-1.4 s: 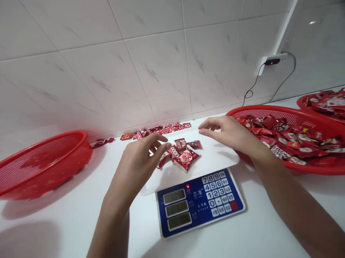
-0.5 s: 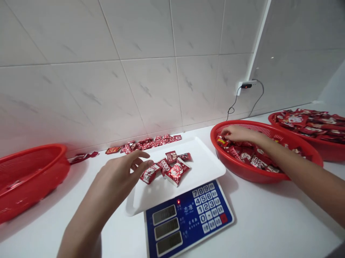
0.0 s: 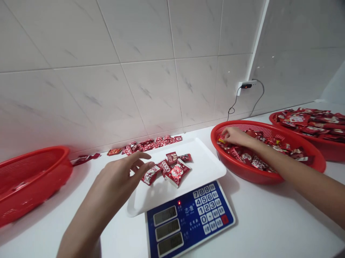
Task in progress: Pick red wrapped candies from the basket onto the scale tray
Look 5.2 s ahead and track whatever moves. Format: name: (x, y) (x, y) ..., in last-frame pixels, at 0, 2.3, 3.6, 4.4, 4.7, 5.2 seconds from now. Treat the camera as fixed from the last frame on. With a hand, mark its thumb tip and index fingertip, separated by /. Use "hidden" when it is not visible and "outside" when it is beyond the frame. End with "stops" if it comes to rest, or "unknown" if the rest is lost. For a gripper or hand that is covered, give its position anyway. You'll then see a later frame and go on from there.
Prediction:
red candy with yellow label: (221, 142) (159, 184) stops
left hand: (153, 161)/(151, 163) (161, 162)/(155, 162) (156, 165)/(155, 162) (159, 165)/(157, 163) (170, 169)/(169, 168) (170, 165)/(168, 162)

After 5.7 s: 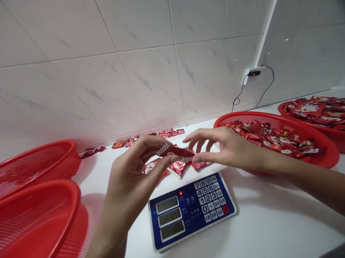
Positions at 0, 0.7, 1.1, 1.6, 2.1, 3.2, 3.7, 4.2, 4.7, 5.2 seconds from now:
red candy with yellow label: (159, 176) (159, 176) (159, 176) (159, 176) (159, 176) (159, 176) (159, 176) (154, 170) (151, 167) (153, 167)
dark red candy with white edges: hidden hidden hidden (213, 127) (188, 149) (189, 147) stops
left hand: (175, 157)/(170, 149) (163, 167)/(163, 159) (159, 166)/(154, 165) (147, 167)/(142, 160) (150, 169)/(147, 161) (149, 167)/(146, 164) (158, 176)/(157, 168) (149, 172)/(150, 168) (145, 171)/(143, 166) (150, 167)/(147, 167)
right hand: (192, 158)/(185, 147) (237, 135)/(230, 134) (234, 138)/(231, 136) (213, 132)/(217, 131) (187, 151)/(188, 149) (198, 131)/(196, 127) (197, 134)/(194, 128) stops

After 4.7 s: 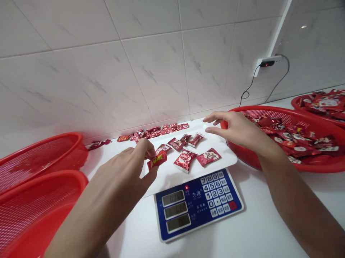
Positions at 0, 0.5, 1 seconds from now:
red candy with yellow label: (157, 160) (159, 160) (167, 166)
left hand: (151, 164)/(148, 159) (156, 160)/(152, 160) (164, 163)/(162, 159)

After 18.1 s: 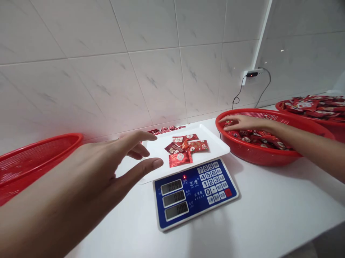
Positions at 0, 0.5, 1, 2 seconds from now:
handful of red wrapped candies: hidden hidden (243, 107) (209, 111)
right hand: (225, 130)/(218, 124) (234, 138)/(225, 137) (228, 112)/(233, 111) (204, 83)/(200, 100)

